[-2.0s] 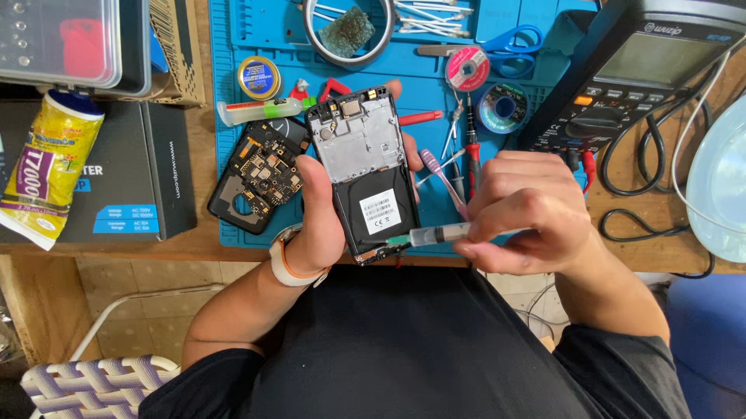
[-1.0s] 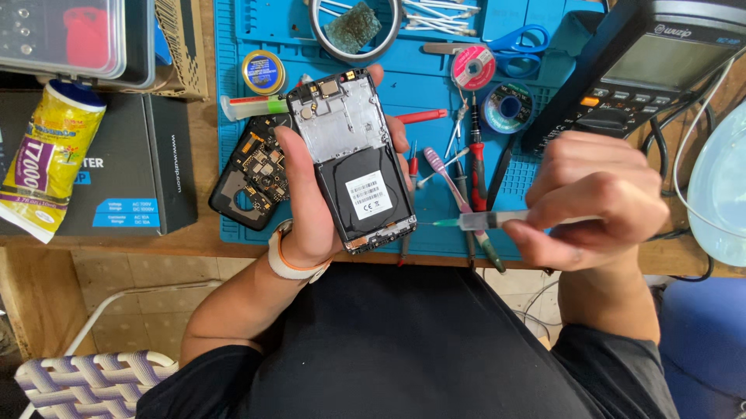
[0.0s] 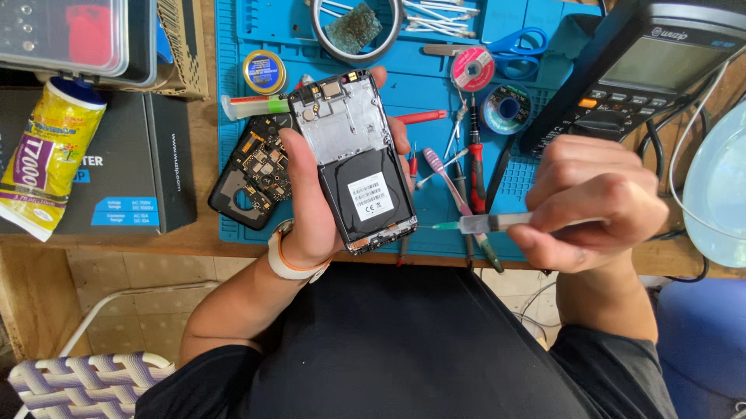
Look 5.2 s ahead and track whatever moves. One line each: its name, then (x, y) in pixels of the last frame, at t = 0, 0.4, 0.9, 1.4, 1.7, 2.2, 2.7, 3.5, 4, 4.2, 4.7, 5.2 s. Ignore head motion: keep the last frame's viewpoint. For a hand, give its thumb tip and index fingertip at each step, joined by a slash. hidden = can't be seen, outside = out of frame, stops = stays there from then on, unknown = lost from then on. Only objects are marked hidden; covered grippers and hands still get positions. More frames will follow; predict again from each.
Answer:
disassembled phone with cracked screen: (352, 162) (352, 162) (335, 156) (332, 162) (322, 164) (330, 170) (343, 173) (365, 189) (365, 181) (368, 182) (364, 181) (348, 171)
clear syringe with green needle: (493, 222) (498, 226) (512, 149) (395, 253) stops
pink toothbrush: (460, 204) (460, 204) (460, 204) (459, 209) (464, 209) (412, 238) (406, 225) (419, 204) (446, 208) (424, 246) (455, 227) (453, 212)
left hand: (286, 142)/(381, 81) (286, 145)/(384, 84) (246, 153)/(363, 74) (246, 147)/(368, 74) (238, 152)/(353, 76) (251, 148)/(369, 86) (263, 136)/(406, 144) (313, 123)/(431, 157) (318, 115)/(418, 132) (317, 116)/(421, 134) (302, 137)/(414, 122) (283, 136)/(394, 107)
right hand: (508, 227)/(538, 223) (509, 229)/(539, 223) (486, 158)/(510, 147) (455, 218)/(491, 216) (469, 224)/(486, 221) (433, 255)/(431, 243) (417, 227)/(414, 224) (429, 207)/(445, 213) (450, 211)/(457, 210) (433, 251)/(437, 249) (471, 240)/(476, 236) (456, 225)/(461, 216)

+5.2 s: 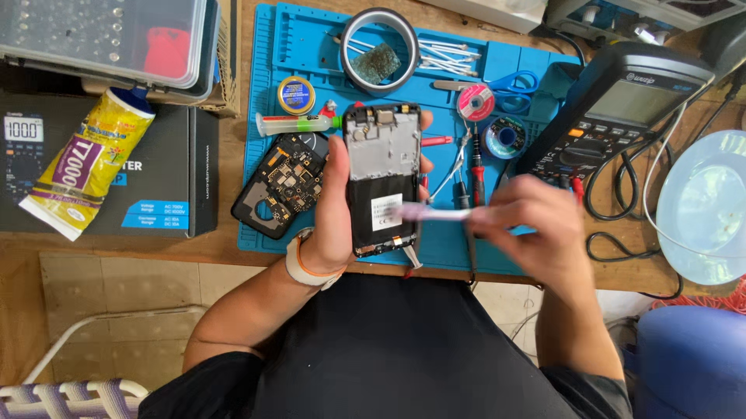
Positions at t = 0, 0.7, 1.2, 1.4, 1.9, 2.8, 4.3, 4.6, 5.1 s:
disassembled phone with cracked screen: (384, 179) (387, 181) (391, 188) (398, 189) (413, 204) (421, 217) (415, 212) (413, 215) (409, 204)
pink toothbrush: (476, 215) (487, 216) (501, 197) (510, 192) (478, 200) (489, 195) (541, 182) (541, 185) (501, 218)
left hand: (333, 145)/(423, 127) (338, 132)/(427, 134) (349, 157)/(418, 152) (365, 149)/(432, 153) (380, 161)/(442, 149) (387, 185)/(444, 155) (374, 170)/(453, 153) (372, 173)/(449, 181) (367, 151)/(439, 149)
right hand: (470, 233)/(476, 224) (482, 219)/(486, 221) (495, 201)/(503, 206) (503, 198)/(511, 198) (471, 211)/(476, 207) (479, 205)/(485, 200) (534, 193)/(552, 192) (533, 197)/(552, 193) (500, 227)/(504, 223)

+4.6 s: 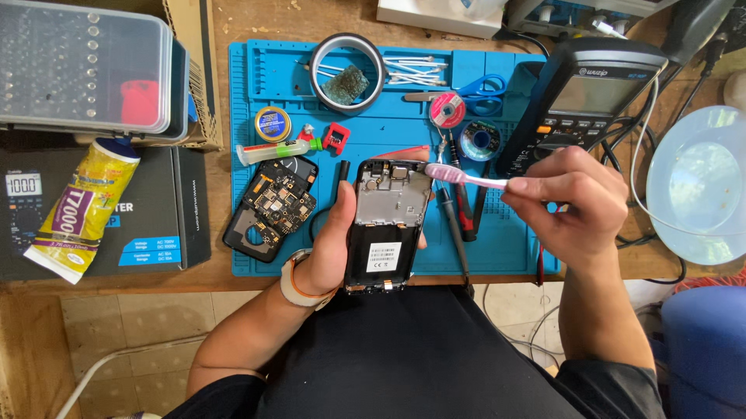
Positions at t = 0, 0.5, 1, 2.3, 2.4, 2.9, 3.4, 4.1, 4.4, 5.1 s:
disassembled phone with cracked screen: (388, 226) (381, 217) (366, 199) (368, 205) (372, 205) (370, 205) (371, 204) (348, 195) (345, 195) (334, 196)
pink toothbrush: (508, 184) (475, 220) (432, 252) (447, 209) (440, 235) (460, 221) (433, 245) (413, 254) (432, 223) (415, 239)
left hand: (342, 190)/(422, 189) (332, 171)/(406, 160) (315, 152)/(391, 152) (335, 145)/(405, 168) (323, 158)/(404, 173) (330, 154)/(399, 165) (323, 166)/(401, 177) (291, 173)/(371, 140) (290, 177)/(362, 139) (276, 189)/(328, 132)
right hand: (503, 197)/(520, 191) (475, 229)/(478, 225) (435, 260)/(434, 256) (443, 220)/(444, 213) (435, 249)/(440, 246) (455, 239)/(459, 233) (434, 261)/(437, 255) (414, 272)/(419, 261) (429, 236)/(440, 233) (417, 256)/(418, 250)

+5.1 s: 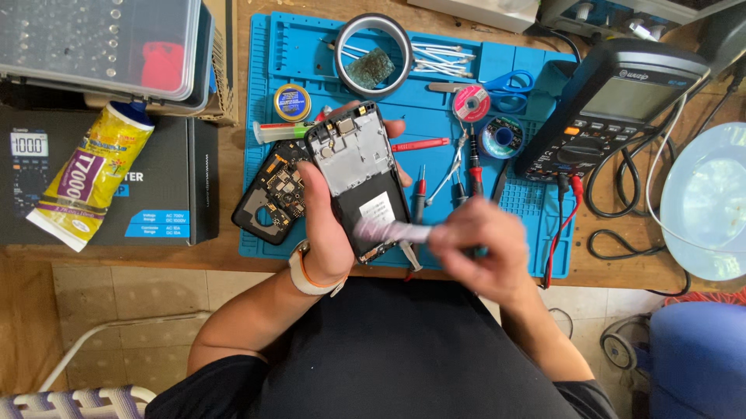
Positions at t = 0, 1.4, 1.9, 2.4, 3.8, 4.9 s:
disassembled phone with cracked screen: (359, 183) (352, 174) (363, 177) (396, 216) (415, 228) (397, 206)
pink toothbrush: (434, 234) (485, 217) (459, 262) (496, 218) (506, 202) (465, 256)
left hand: (302, 171)/(357, 116) (301, 210)/(274, 127) (307, 200)/(303, 113) (351, 182)/(414, 133) (383, 186)/(451, 145) (359, 161)/(420, 114)
right hand: (435, 251)/(437, 245) (481, 228)/(492, 227) (458, 273)/(461, 264) (492, 236)/(502, 214) (495, 216)/(512, 204) (463, 271)/(469, 259)

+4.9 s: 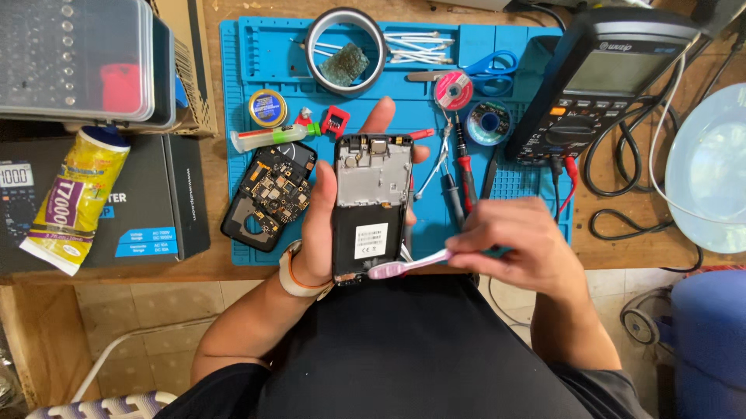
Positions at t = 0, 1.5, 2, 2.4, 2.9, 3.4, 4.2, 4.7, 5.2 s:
disassembled phone with cracked screen: (372, 208) (329, 184) (328, 188) (359, 186) (363, 176) (381, 189) (406, 135) (428, 133) (434, 144)
pink toothbrush: (448, 254) (459, 193) (451, 213) (464, 243) (485, 282) stops
left hand: (323, 168)/(390, 110) (265, 161)/(309, 86) (266, 165)/(330, 95) (311, 160)/(363, 100) (309, 153)/(346, 96) (351, 189)/(360, 108) (399, 184)/(394, 122) (401, 181)/(403, 119) (414, 194)/(415, 130)
right hand: (449, 268)/(455, 255) (468, 210)/(468, 200) (456, 225)/(459, 215) (462, 237)/(470, 225) (421, 235)/(406, 208) (424, 253)/(426, 222) (471, 189)/(460, 186) (458, 222)/(458, 206) (467, 180)/(441, 213)

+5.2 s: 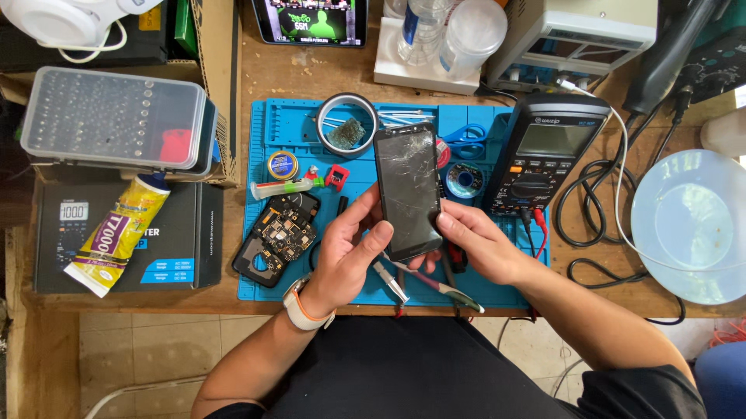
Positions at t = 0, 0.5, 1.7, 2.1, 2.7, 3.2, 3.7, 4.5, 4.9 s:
disassembled phone with cracked screen: (409, 191) (408, 196) (368, 229) (369, 227) (368, 224) (371, 227) (379, 230) (387, 239) (381, 235)
left hand: (392, 228)/(395, 180) (383, 224)/(390, 182) (311, 206)/(395, 171) (342, 212)/(392, 165) (335, 211)/(397, 173) (321, 208)/(400, 173) (362, 205)/(378, 185) (374, 224)/(423, 236) (347, 246)/(419, 207)
right hand: (438, 220)/(419, 249) (438, 257)/(446, 243) (407, 284)/(401, 261) (413, 284)/(413, 257) (407, 277)/(397, 262) (402, 290)/(393, 253) (399, 296)/(389, 237) (401, 314)/(385, 252) (413, 300)/(406, 262)

